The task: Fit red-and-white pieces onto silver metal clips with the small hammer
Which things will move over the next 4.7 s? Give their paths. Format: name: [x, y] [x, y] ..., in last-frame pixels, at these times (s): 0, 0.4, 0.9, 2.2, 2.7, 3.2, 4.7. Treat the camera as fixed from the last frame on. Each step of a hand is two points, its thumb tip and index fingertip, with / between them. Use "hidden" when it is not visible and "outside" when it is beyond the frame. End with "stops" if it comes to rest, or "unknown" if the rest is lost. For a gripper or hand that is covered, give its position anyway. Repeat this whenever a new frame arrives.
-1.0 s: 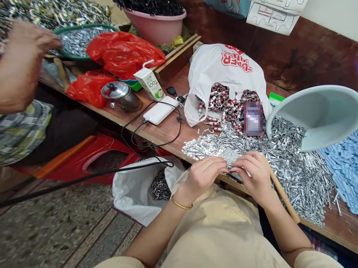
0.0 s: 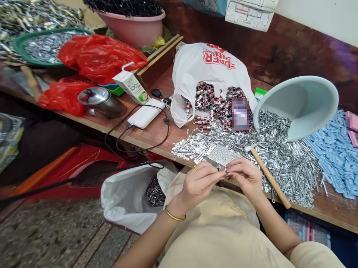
small wooden-handled hammer: [270, 177] [270, 177] [270, 177] [270, 177] [270, 177] [270, 177] [242, 172]
red-and-white piece: [224, 172] [224, 170] [205, 171] [202, 163] stops
left hand: [220, 178]/[230, 176] [217, 177]/[225, 175] [200, 167]/[200, 168] [200, 161]/[200, 162] stops
right hand: [228, 173]/[226, 175] [225, 172]/[223, 174] [232, 137]/[233, 140] [204, 158]/[202, 160] [203, 158]/[201, 161] [204, 157]/[203, 160] [230, 171]/[215, 159]

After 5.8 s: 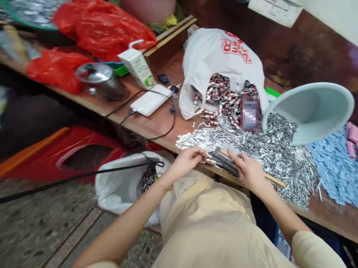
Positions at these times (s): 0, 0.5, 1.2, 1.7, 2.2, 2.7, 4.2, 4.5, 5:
small wooden-handled hammer: [251, 167] [259, 162] stops
red-and-white piece: [209, 162] [222, 155] [224, 159] [221, 161] [221, 161] [224, 163] [216, 165] [212, 160] [208, 160]
silver metal clip: hidden hidden hidden hidden hidden hidden hidden [255, 157] [224, 153]
left hand: [204, 157]/[206, 158] [215, 157]/[218, 156] [219, 162]/[221, 160] [217, 160]/[219, 161] [218, 160]/[221, 161] [219, 161]/[221, 161] [216, 161]/[210, 162] [211, 157]/[207, 159] [206, 157]/[205, 158]
right hand: [238, 163]/[227, 151] [270, 147]/[266, 147] [238, 155]/[234, 156] [228, 159]/[222, 162] [225, 160]/[221, 164] [224, 164]/[224, 162] [253, 166]/[252, 169] [258, 157]/[252, 155] [226, 153]/[226, 154]

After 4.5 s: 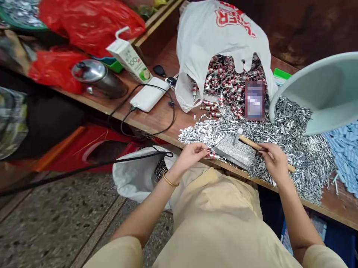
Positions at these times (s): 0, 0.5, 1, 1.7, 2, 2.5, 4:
small wooden-handled hammer: [265, 153] [265, 153] [265, 153] [265, 153] [265, 153] [265, 153] [255, 169]
silver metal clip: [260, 151] [224, 148] [210, 148] [209, 148] hidden hidden hidden
left hand: [212, 152]/[209, 154] [207, 152]/[206, 153] [207, 152]/[206, 152] [206, 152]/[207, 152] [206, 151]/[207, 152] [205, 151]/[206, 153] [203, 152]/[208, 156]
right hand: [263, 151]/[257, 149] [226, 148]/[227, 149] [210, 149]/[212, 150] [213, 148]/[209, 151] [213, 147]/[210, 149] [233, 147]/[230, 142] [247, 166]/[234, 156]

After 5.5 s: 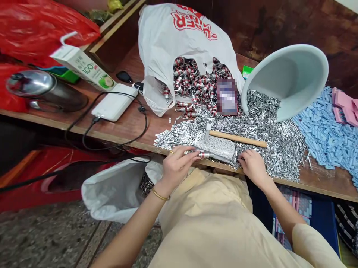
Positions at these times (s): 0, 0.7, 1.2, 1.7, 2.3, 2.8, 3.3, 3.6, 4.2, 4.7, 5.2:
red-and-white piece: [204, 155] [202, 154] [201, 155] [203, 156] [208, 161] [196, 160] [189, 157] stops
silver metal clip: hidden hidden hidden hidden hidden hidden [233, 146] [198, 149] [190, 149] [189, 150] hidden
left hand: [195, 155]/[199, 153] [197, 155]/[201, 152] [197, 154]/[201, 153] [198, 157]/[202, 158] [201, 160]/[200, 160] [194, 158]/[189, 158] [190, 154]/[186, 154] [189, 154]/[186, 153] [186, 154]/[186, 153] stops
right hand: [240, 157]/[239, 159] [207, 150]/[203, 152] [206, 152]/[211, 153] [205, 156]/[201, 154] [225, 153]/[225, 152] [236, 168]/[235, 170] [235, 148]/[230, 145] [197, 148]/[196, 150] [190, 148]/[189, 151] [189, 148]/[189, 151] [190, 148]/[189, 148]

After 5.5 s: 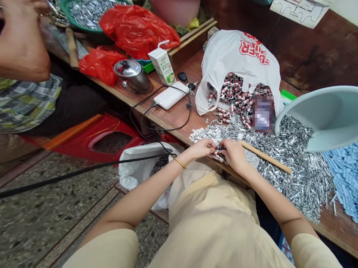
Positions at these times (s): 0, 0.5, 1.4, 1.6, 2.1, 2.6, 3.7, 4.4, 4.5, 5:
small wooden-handled hammer: [265, 156] [265, 156] [261, 169] [260, 170] [259, 172] [260, 177] [272, 171] stops
red-and-white piece: [219, 156] [219, 156] [219, 156] [219, 157] [220, 156] [219, 157] [250, 172] [238, 170] [234, 169] hidden
left hand: [216, 153]/[216, 152] [217, 152]/[215, 152] [216, 151]/[215, 153] [215, 151]/[215, 153] [215, 152]/[217, 151] [216, 153]/[219, 153] [239, 168]/[245, 170] [236, 166]/[235, 169] [229, 167]/[228, 169] [208, 164]/[207, 167]
right hand: [222, 149]/[220, 148] [248, 148]/[251, 143] [250, 166]/[240, 156] [249, 168]/[240, 157] [249, 168]/[241, 158] [247, 171]/[240, 159] [256, 179]/[251, 171] [246, 169]/[247, 183] [247, 169]/[243, 178] [263, 170]/[258, 169]

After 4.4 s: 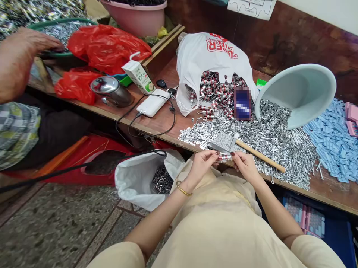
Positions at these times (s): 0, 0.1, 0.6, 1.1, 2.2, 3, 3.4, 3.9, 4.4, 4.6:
red-and-white piece: hidden hidden hidden [204, 110] [220, 141] [218, 142] [218, 146] [219, 153] [207, 151] [207, 150]
left hand: [221, 153]/[223, 156] [215, 155]/[216, 158] [198, 158]/[198, 161] [207, 110]/[203, 110] [216, 141]/[219, 141] [215, 141]/[218, 142] [213, 146]/[218, 146] [216, 152]/[218, 153] [206, 146]/[204, 149] [206, 146]/[204, 148]
right hand: [231, 154]/[236, 166] [232, 153]/[232, 163] [247, 151]/[244, 152] [261, 162]/[260, 164] [251, 147]/[245, 145] [221, 140]/[219, 140] [220, 147]/[219, 145] [220, 155]/[222, 154] [236, 128]/[236, 131] [237, 126]/[238, 127]

